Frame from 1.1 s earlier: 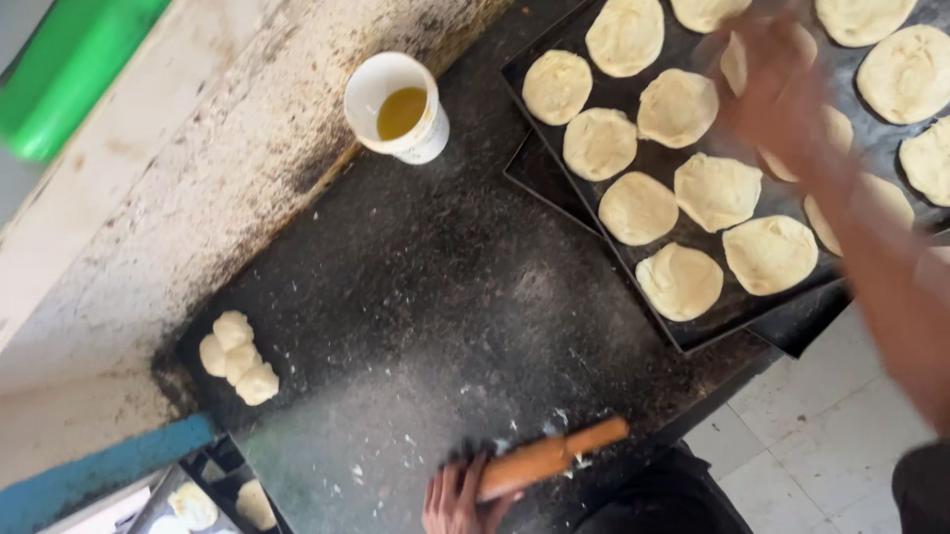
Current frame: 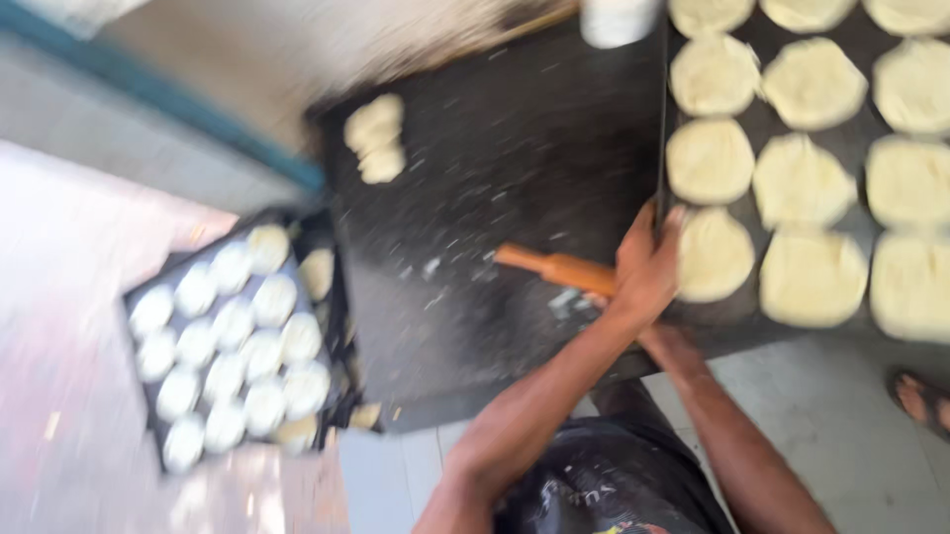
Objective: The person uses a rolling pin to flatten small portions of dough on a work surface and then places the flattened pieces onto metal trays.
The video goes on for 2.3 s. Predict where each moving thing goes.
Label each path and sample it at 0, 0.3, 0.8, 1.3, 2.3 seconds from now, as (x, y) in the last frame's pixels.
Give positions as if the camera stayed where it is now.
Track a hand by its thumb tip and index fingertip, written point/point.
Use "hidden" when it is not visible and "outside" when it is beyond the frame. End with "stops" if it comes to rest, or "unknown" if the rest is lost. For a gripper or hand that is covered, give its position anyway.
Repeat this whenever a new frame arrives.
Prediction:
wooden rolling pin: (579, 273) (588, 270) (603, 264) (559, 310) (538, 339)
metal tray of flattened dough rounds: (816, 163) (515, 300) (223, 367) (211, 336) (211, 336)
small dough ball: (382, 163) (382, 163) (382, 163) (382, 163) (595, 180)
flattened dough round: (913, 86) (532, 251) (209, 332) (197, 315) (197, 315)
left hand: (673, 218)/(659, 202) (412, 445)/(405, 430) (227, 495)/(230, 478) (442, 358)/(397, 324) (513, 355)/(496, 315)
right hand: (586, 301)/(612, 276) (601, 300)/(625, 274) (604, 292)/(639, 264) (566, 328)/(584, 285) (575, 177)/(575, 150)

